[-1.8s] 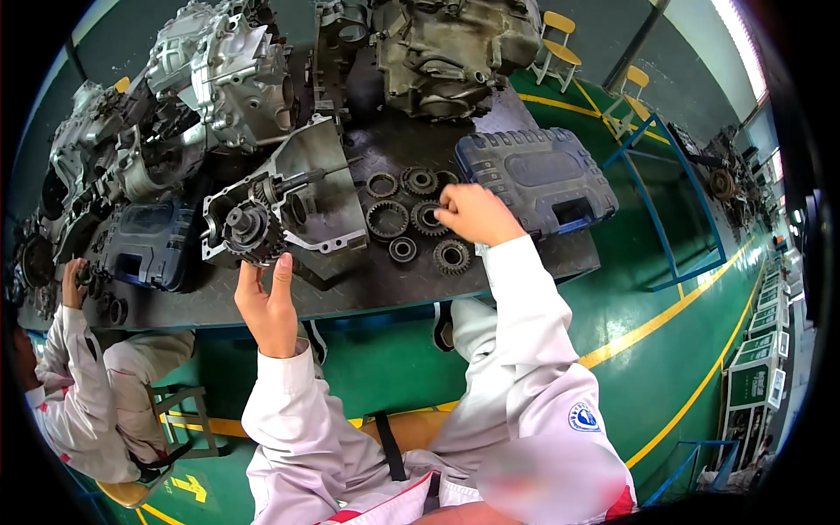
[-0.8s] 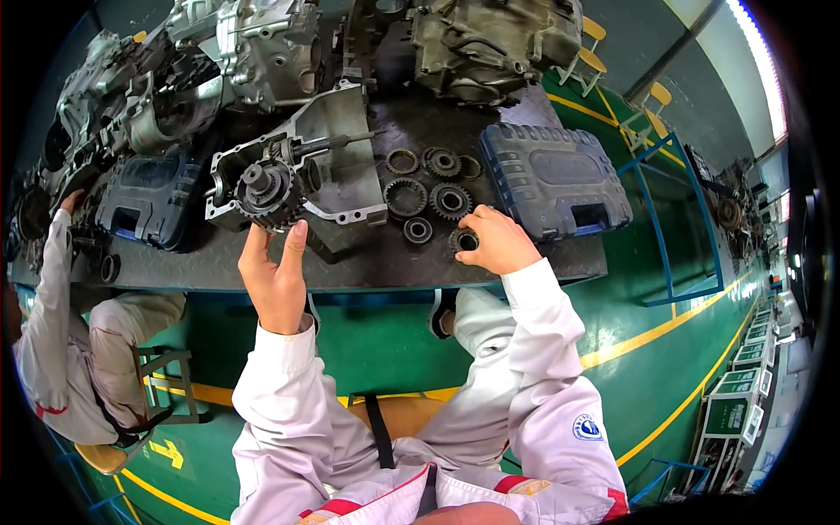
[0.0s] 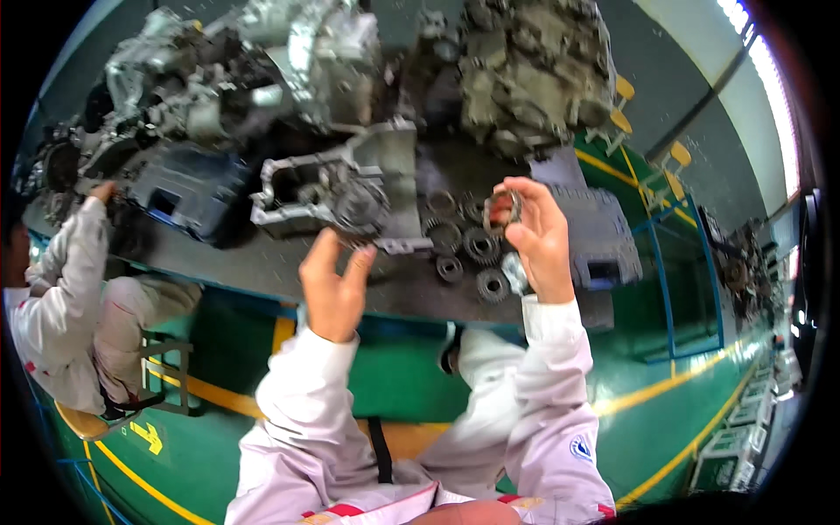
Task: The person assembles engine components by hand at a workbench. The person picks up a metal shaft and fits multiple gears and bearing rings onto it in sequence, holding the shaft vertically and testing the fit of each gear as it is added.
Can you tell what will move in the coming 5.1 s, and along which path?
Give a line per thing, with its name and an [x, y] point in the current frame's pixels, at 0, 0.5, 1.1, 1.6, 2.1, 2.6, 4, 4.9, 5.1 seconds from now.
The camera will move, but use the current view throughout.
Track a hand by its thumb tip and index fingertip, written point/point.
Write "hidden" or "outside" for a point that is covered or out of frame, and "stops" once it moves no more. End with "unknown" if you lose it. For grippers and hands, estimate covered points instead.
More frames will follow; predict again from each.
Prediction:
long splined main shaft with gear cluster: [358, 207] [414, 227] [417, 226] [405, 220] [367, 214] [362, 214] [395, 215] [385, 222] [388, 225]
short input shaft with ball bearing: [365, 172] [365, 172] [365, 172] [365, 172] [378, 174] [365, 162] [347, 125] [320, 176] [317, 183]
thin synchronizer ring: [501, 209] [416, 207] [404, 222] [406, 209] [368, 207] [361, 207] [398, 205] hidden hidden
left hand: [372, 248]/[365, 233] [401, 261]/[387, 238] [398, 259]/[383, 237] [391, 253]/[377, 233] [369, 252]/[358, 237] [366, 250]/[353, 242] [386, 252]/[371, 231] stops
right hand: [506, 232]/[511, 185] [410, 240]/[397, 175] [403, 254]/[394, 194] [384, 164]/[386, 141] [406, 163]/[423, 178] [392, 142]/[401, 166] outside/[481, 49] [355, 88]/[412, 85] [360, 96]/[407, 90]

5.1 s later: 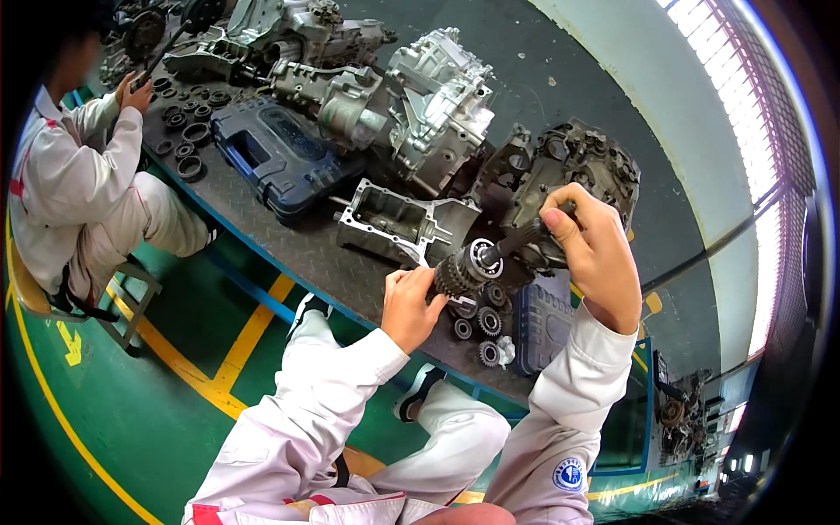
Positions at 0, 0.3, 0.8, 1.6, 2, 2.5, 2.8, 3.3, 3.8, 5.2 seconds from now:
long splined main shaft with gear cluster: [454, 277] [462, 280] [465, 283] [462, 282] [461, 284] [457, 284] [465, 287] [479, 300] [461, 304] [483, 274]
short input shaft with ball bearing: [513, 241] [519, 250] [525, 254] [529, 258] [533, 262] [537, 263] [531, 268] [548, 294] [555, 305] [463, 336]
left hand: [444, 295]/[440, 277] [451, 299]/[447, 283] [453, 300]/[453, 280] [451, 299]/[449, 281] [451, 300]/[446, 283] [446, 300]/[441, 286] [450, 302]/[447, 286] [454, 316]/[453, 294] [404, 313]/[407, 298] [516, 233]/[526, 238]
right hand: [545, 210]/[557, 216] [551, 212]/[568, 224] [560, 213]/[581, 235] [563, 218]/[574, 236] [573, 248]/[564, 224] [547, 231]/[567, 240] [555, 270]/[581, 228] [568, 291]/[568, 284] [570, 299]/[569, 292] [446, 335]/[450, 333]

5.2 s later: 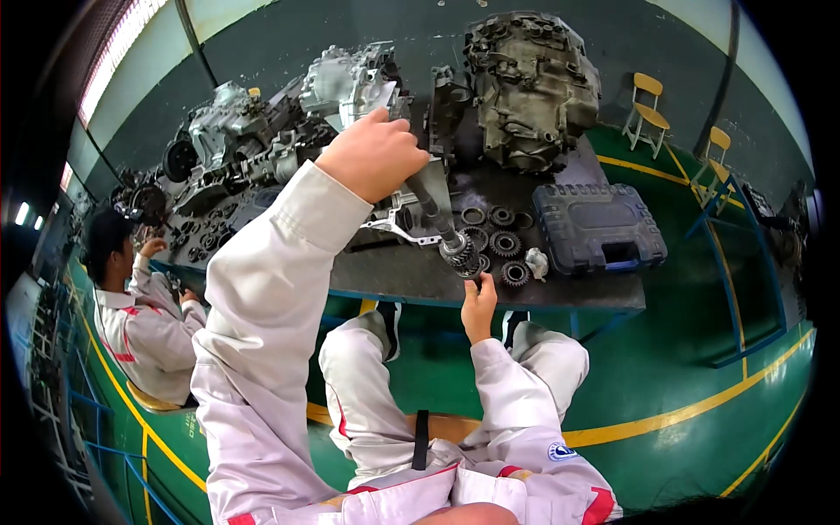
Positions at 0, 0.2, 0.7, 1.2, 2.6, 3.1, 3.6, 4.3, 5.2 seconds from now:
long splined main shaft with gear cluster: [436, 210] [460, 209] [492, 210] [428, 199] [411, 198] [409, 197] [435, 190] [433, 185] [455, 192]
short input shaft with ball bearing: [472, 270] [473, 269] [471, 278] [443, 275] [433, 277] [429, 273] [436, 270] [440, 264] [440, 272]
wide-bore gear with conical collar: [514, 273] [514, 273] [514, 273] [514, 273] [514, 273] [512, 274] [513, 271] [542, 151] [429, 95]
left hand: [390, 168]/[403, 165] [439, 157]/[462, 154] [423, 235]/[428, 230] [444, 285]/[446, 268] [436, 277]/[437, 271] [437, 278]/[437, 271] [443, 276]/[440, 265] stops
right hand: [467, 278]/[473, 274] [465, 273]/[465, 271] [464, 276]/[465, 266] [442, 277]/[439, 269] [431, 287]/[438, 273] [513, 285]/[524, 273] [501, 278]/[523, 265] [578, 163]/[546, 123] [441, 98]/[447, 76]

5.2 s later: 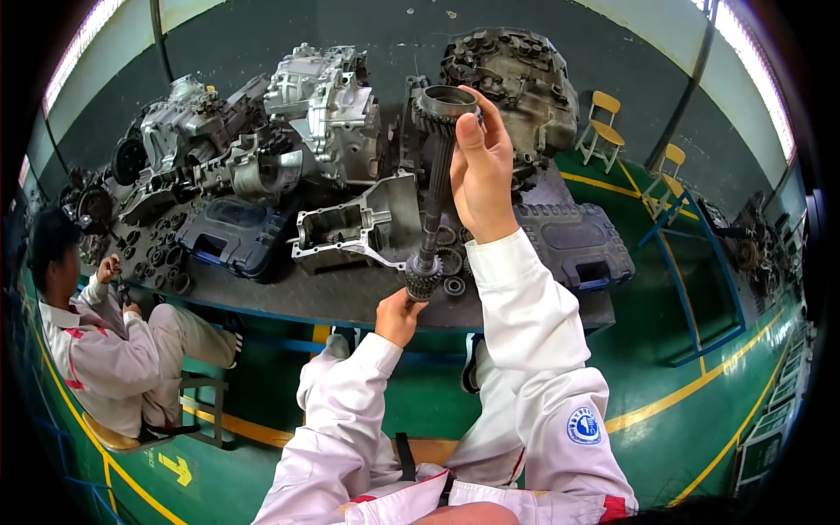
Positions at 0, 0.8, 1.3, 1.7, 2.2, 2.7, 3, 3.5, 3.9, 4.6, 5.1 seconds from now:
long splined main shaft with gear cluster: [433, 210] [439, 209] [431, 208] [431, 215] [414, 216] [421, 215] [419, 212] [430, 222] [439, 220] [431, 205] [442, 210]
wide-bore gear with conical collar: [446, 108] [425, 258] [424, 263] [423, 269] [415, 273] [419, 274] [417, 273] [421, 276] [426, 273] [423, 263] [429, 261]
toothed steel gear: [480, 264] [480, 264] [480, 264] [480, 264] [478, 264] [485, 274] [488, 279] stops
dark splined synchronizer hub: [474, 235] [474, 235] [474, 235] [474, 235] [474, 235] [474, 235] [474, 235] [471, 235] [482, 213] [482, 221] [465, 218]
right hand: [466, 114]/[464, 88] [423, 275]/[439, 232] [474, 245]/[471, 217] [496, 241]/[491, 232] [468, 278]/[477, 253] [478, 287]/[487, 259] [479, 286]/[490, 259] [465, 243]/[481, 230] [477, 224]/[490, 204] [517, 223]/[475, 193] [496, 218]/[465, 196]

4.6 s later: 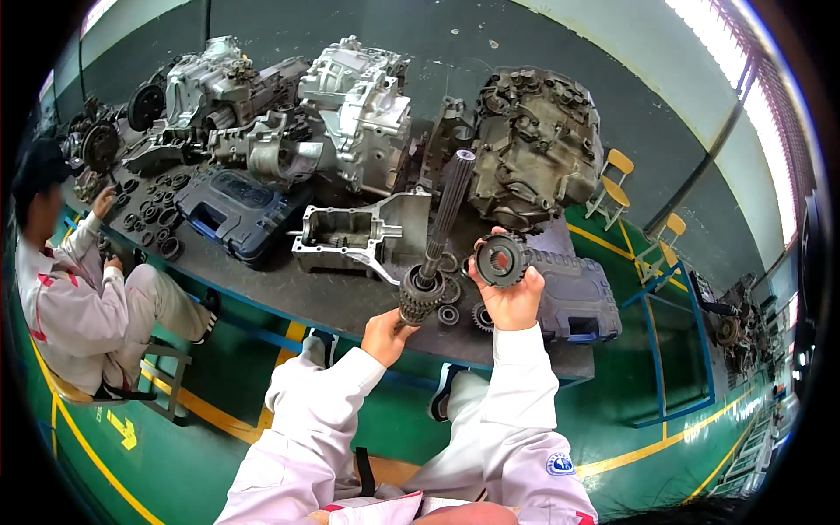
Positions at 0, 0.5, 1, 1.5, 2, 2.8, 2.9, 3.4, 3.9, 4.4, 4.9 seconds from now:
long splined main shaft with gear cluster: [442, 230] [452, 237] [457, 236] [469, 236] [470, 235] [460, 245] [466, 231] [467, 236] [465, 239] [465, 243] [472, 243]
wide-bore gear with conical collar: [423, 286] [429, 286] [435, 284] [441, 286] [440, 285] [438, 284] [438, 283] [435, 288] stops
dark splined synchronizer hub: [500, 260] [485, 254] [491, 258] [566, 167] [510, 156] [457, 232] [453, 242] [441, 272] stops
right hand: [532, 268]/[494, 230] [514, 259]/[485, 231] [509, 253]/[490, 254] [578, 185]/[566, 150] [525, 182]/[529, 142] [464, 254]/[480, 216] [459, 262]/[475, 226] [442, 296]/[461, 255] [437, 300]/[458, 254] [436, 301]/[459, 256] [443, 303]/[461, 257]

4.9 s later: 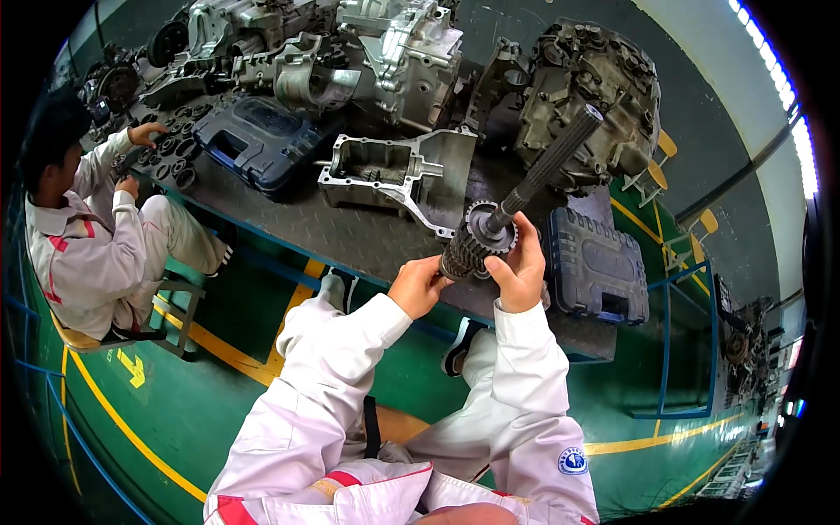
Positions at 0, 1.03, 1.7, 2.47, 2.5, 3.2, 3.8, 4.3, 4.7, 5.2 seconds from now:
long splined main shaft with gear cluster: [520, 196] [520, 190] [536, 191] [520, 190] [519, 191] [553, 197] [556, 203] [544, 203] [531, 194] [507, 180]
wide-bore gear with conical collar: [475, 243] [474, 239] [491, 228] [480, 232] [479, 233] [496, 240] [497, 242] [494, 240] [487, 235] [469, 233]
dark splined synchronizer hub: [490, 227] [490, 225] [501, 217] [638, 70] [638, 76] [650, 111] [654, 120] [613, 131] [614, 122] [588, 220]
right hand: [486, 259]/[511, 210] [476, 256]/[511, 205] [488, 253]/[494, 178] [630, 77]/[652, 37] [632, 80]/[651, 43] [701, 113]/[645, 81] [711, 121]/[647, 84] [570, 147]/[651, 75] [581, 130]/[648, 80] [562, 224]/[598, 192]

